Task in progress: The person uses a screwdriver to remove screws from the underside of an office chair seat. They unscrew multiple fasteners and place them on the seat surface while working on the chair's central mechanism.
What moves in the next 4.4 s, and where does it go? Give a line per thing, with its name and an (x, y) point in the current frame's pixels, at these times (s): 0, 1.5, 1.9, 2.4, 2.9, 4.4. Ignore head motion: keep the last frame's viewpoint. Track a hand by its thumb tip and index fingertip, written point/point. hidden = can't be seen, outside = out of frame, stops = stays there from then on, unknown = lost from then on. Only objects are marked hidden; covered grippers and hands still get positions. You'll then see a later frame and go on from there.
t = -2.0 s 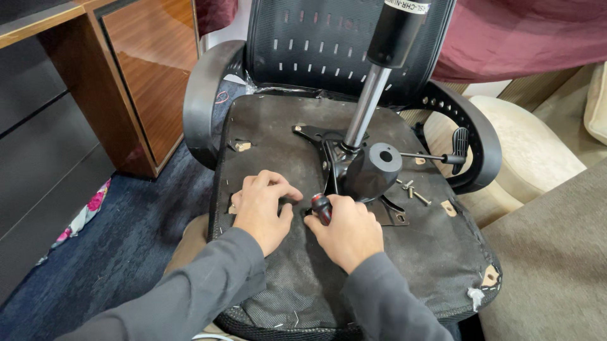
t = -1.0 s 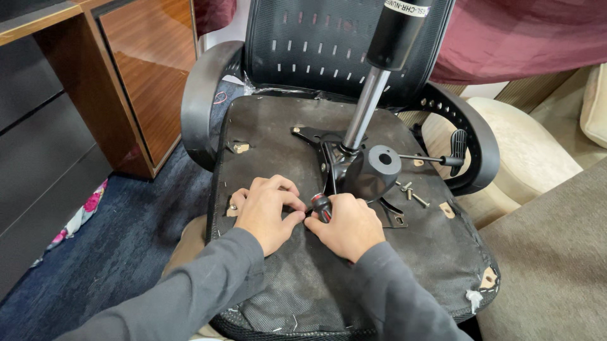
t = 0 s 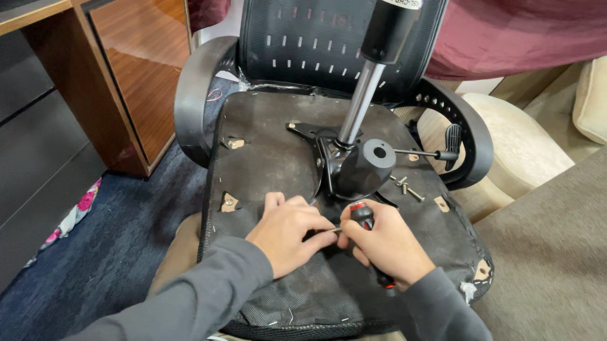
black and red screwdriver: (373, 246) (373, 241) (376, 230) (379, 198) (384, 197) (309, 231)
silver screw: (335, 230) (394, 223) stops
left hand: (331, 239)/(330, 236) (309, 207)/(314, 200) (302, 202)/(307, 195) (313, 202)/(311, 195) (312, 205)/(311, 199) (210, 292)/(218, 285)
right hand: (344, 225)/(343, 225) (354, 258)/(367, 238) (353, 237)/(373, 226) (352, 193)/(387, 174) (354, 193)/(388, 175) (344, 199)/(347, 185)

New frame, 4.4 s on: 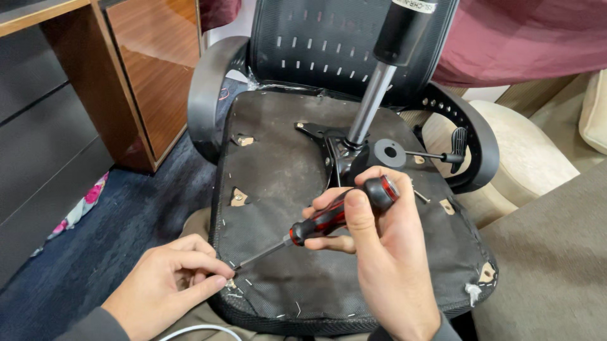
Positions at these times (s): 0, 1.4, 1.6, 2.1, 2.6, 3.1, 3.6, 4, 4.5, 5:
black and red screwdriver: (321, 223) (288, 225) (287, 216) (280, 222) (278, 222) (278, 227) (282, 224) (283, 219) (281, 211) (278, 208)
small metal screw: (233, 271) hidden (229, 273) (224, 279) (217, 273) (223, 283) (227, 284) (226, 279) (227, 274) (222, 275)
left hand: (220, 283)/(228, 277) (254, 262)/(259, 250) (257, 264)/(262, 251) (236, 257)/(236, 249) outside outside (261, 340)/(261, 337) (259, 340)/(256, 337) (209, 283)/(207, 281) outside
right hand: (356, 192)/(358, 180) (286, 219)/(302, 182) (282, 219)/(296, 172) (278, 222)/(288, 182) (284, 210)/(294, 171) (285, 209)/(296, 175) (284, 207)/(293, 177) (292, 199)/(302, 167) (287, 179)/(299, 156) (282, 179)/(294, 153)

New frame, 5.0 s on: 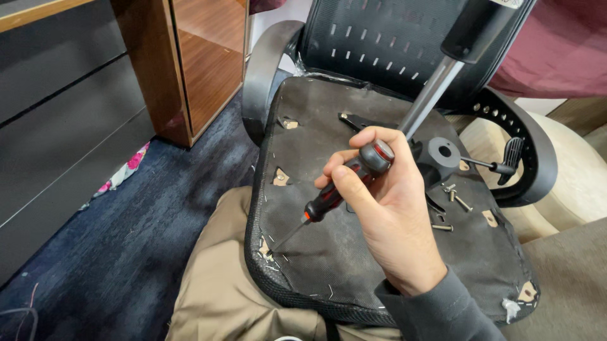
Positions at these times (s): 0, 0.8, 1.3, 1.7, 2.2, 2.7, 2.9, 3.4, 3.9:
black and red screwdriver: (330, 196) (309, 190) (309, 190) (309, 191) (310, 190) (318, 196) (318, 192) (315, 189) (324, 191)
left hand: outside/(216, 340) (293, 334)/(296, 335) (308, 339)/outside (311, 340)/(311, 335) (301, 338)/(310, 335) outside (190, 287)/(193, 290) (270, 237)/(282, 236) (272, 246)/(283, 246)
right hand: (339, 168)/(353, 142) (323, 178)/(317, 130) (313, 169)/(318, 140) (311, 167)/(316, 139) (311, 166)/(319, 136) (318, 177)/(326, 155) (316, 170)/(326, 153) (313, 180)/(325, 145) (323, 189)/(330, 159)

